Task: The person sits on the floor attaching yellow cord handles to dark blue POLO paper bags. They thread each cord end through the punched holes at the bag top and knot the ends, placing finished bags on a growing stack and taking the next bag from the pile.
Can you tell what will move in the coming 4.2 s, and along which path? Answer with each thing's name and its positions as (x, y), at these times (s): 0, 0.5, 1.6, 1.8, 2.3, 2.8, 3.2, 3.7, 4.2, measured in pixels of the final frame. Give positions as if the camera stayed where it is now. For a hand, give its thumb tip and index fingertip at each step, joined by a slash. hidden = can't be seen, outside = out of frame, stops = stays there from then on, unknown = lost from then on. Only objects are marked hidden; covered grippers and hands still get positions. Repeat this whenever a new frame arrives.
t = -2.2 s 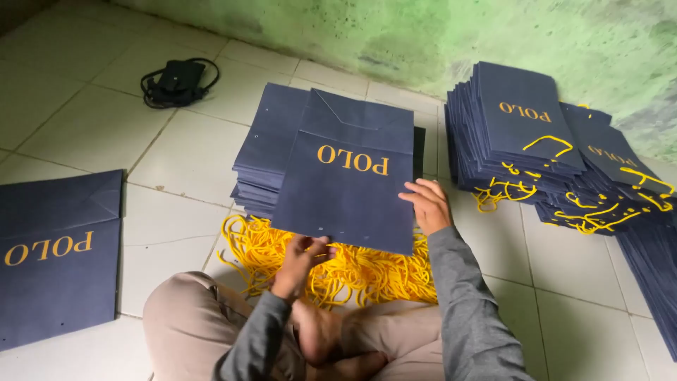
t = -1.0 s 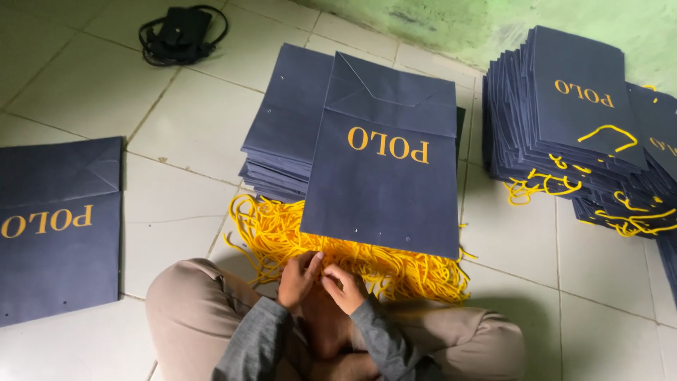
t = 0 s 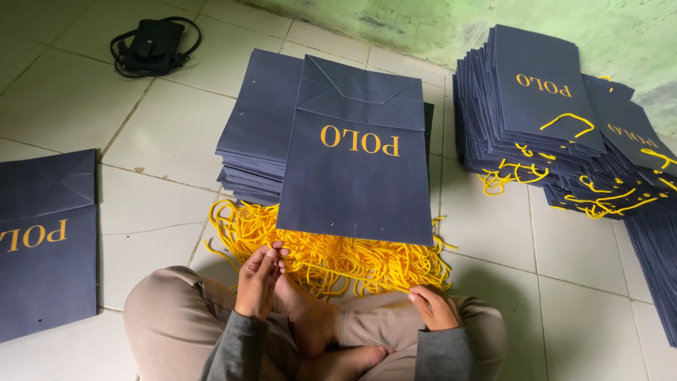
dark blue POLO paper bag: (358, 150) (358, 150) (356, 147) (351, 146) (344, 168) stops
yellow cord handle: (347, 275) (349, 318) (386, 279) (362, 238) (322, 241) (346, 291) (349, 297) (343, 257) (337, 248)
left hand: (271, 253)/(280, 246) (346, 294)/(346, 288) (331, 232)/(328, 219) (324, 226)/(319, 214) (323, 256)/(317, 246) (327, 259)/(319, 246) (327, 260)/(321, 246) (326, 258)/(319, 243) (318, 258)/(317, 244)
right hand: (412, 299)/(412, 293) (352, 300)/(350, 286) (382, 272)/(381, 260) (363, 238)/(360, 233) (329, 244)/(322, 237) (327, 244)/(319, 239) (327, 245)/(319, 242) (324, 239)/(325, 236) (323, 239)/(325, 239)

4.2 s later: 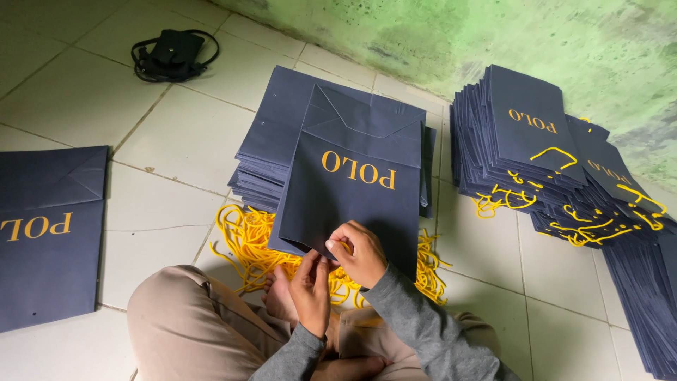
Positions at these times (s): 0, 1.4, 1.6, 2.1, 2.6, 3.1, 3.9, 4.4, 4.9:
dark blue POLO paper bag: (354, 181) (356, 177) (355, 176) (358, 172) (361, 168) (359, 172) (356, 176) stops
yellow cord handle: (346, 254) (340, 242) (338, 241) (340, 241) (373, 240) (366, 205) (350, 270) (352, 288) (351, 291)
left hand: (325, 263)/(324, 250) (320, 248)/(315, 240) (319, 247)/(313, 238) (310, 262)/(310, 259) (324, 237)/(330, 247) (350, 255)/(353, 250) (351, 262)/(351, 265) (353, 262)/(350, 265) (353, 264)/(349, 271)
right hand: (332, 245)/(335, 245) (340, 257)/(332, 223) (340, 250)/(337, 216) (343, 251)/(336, 215) (419, 257)/(409, 246) (397, 236)/(397, 236) (373, 256)/(371, 251) (373, 255)/(369, 251) (369, 256)/(366, 256)

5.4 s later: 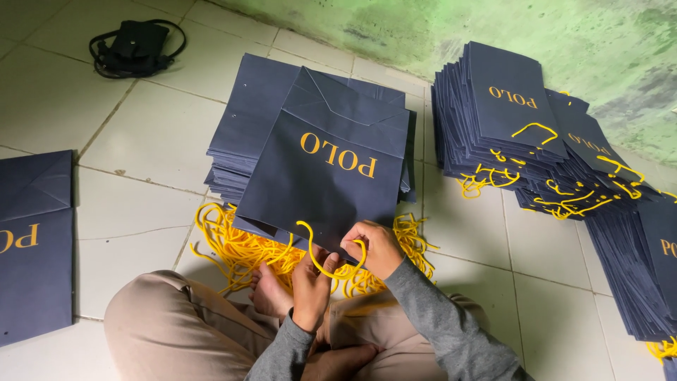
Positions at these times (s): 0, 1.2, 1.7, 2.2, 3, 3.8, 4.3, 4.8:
dark blue POLO paper bag: (332, 165) (328, 169) (329, 149) stops
yellow cord handle: (334, 276) (328, 279) (324, 192) (321, 211) (316, 211) stops
left hand: (335, 259)/(334, 258) (332, 256)/(329, 245) (341, 287)/(342, 282) (337, 289)/(337, 284) (330, 280)/(328, 267) (323, 276)/(321, 265) (326, 270)/(326, 259) (323, 265)/(321, 259)
right hand: (349, 246)/(350, 245) (341, 254)/(343, 236) (364, 229)/(368, 202) (357, 294)/(345, 282) (341, 276)/(341, 271) (330, 267)/(329, 257) (336, 260)/(336, 254) (333, 265)/(334, 250)

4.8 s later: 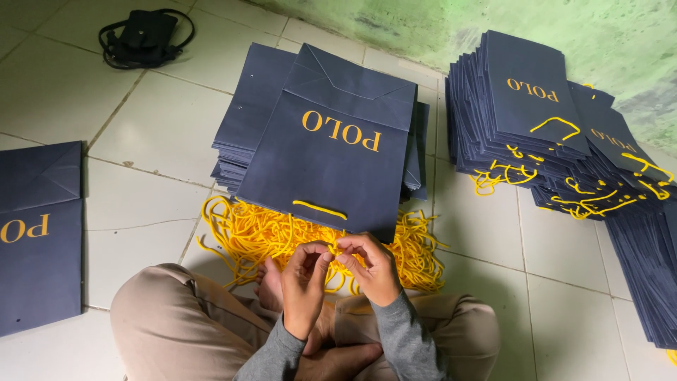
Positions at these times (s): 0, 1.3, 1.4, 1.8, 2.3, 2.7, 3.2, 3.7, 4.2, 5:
left hand: (329, 258)/(328, 253) (339, 262)/(335, 250) (337, 263)/(336, 256) (332, 268)/(330, 261) (336, 267)/(330, 257) (330, 267)/(329, 258) (333, 269)/(330, 261) (311, 258)/(302, 238) (301, 254)/(308, 247) (289, 243)/(290, 235)
right hand: (339, 259)/(341, 243) (346, 255)/(344, 249) (346, 255)/(345, 250) (355, 246)/(353, 245) (349, 258)/(346, 252) (343, 262)/(337, 249) (342, 265)/(342, 257) (349, 264)/(347, 250) (341, 273)/(338, 259) (303, 254)/(301, 256)

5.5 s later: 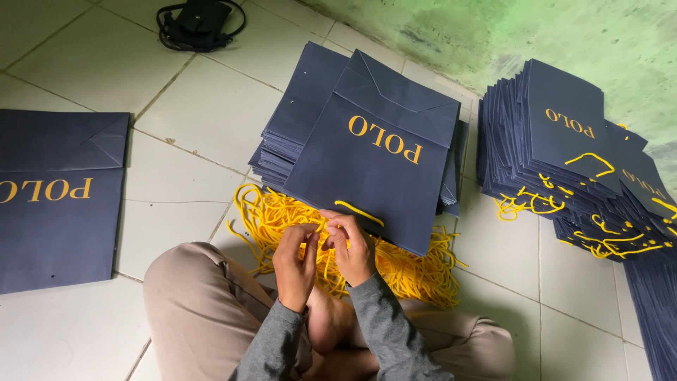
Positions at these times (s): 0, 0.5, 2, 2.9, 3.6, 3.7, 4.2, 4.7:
yellow cord handle: (360, 212) (361, 215) (365, 219) (374, 217) stops
right hand: (334, 225)/(328, 228) (330, 221)/(325, 222) (333, 234)/(328, 228) stops

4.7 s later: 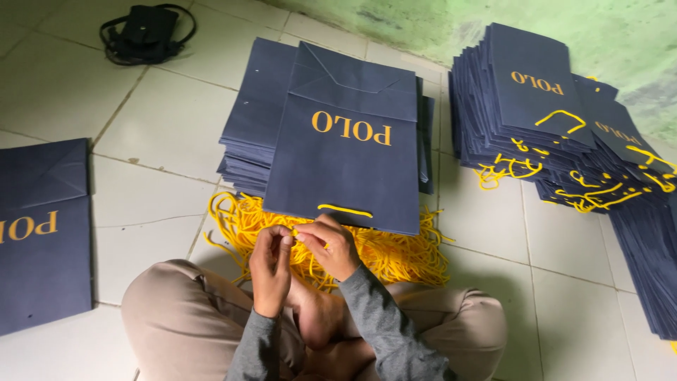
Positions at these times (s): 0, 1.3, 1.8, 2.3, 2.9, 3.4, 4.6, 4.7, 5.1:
yellow cord handle: (345, 210) (345, 212) (333, 209) (341, 199) (333, 184) (368, 192) (371, 177) (368, 177) (357, 186)
left hand: (290, 241)/(289, 234) (293, 244)/(288, 238) (310, 242)/(303, 217) (317, 245)/(298, 212) (335, 254)/(323, 222) (344, 254)/(337, 220) (353, 250)/(349, 226) (354, 249)/(351, 226) (326, 243)/(335, 242)
right hand: (302, 235)/(297, 229) (307, 240)/(299, 234) (330, 210)/(329, 208) (357, 204)/(356, 201) (357, 217)/(356, 202) (387, 203)/(385, 201) (394, 188)/(389, 183) (390, 190)/(384, 184) (366, 193)/(374, 166)

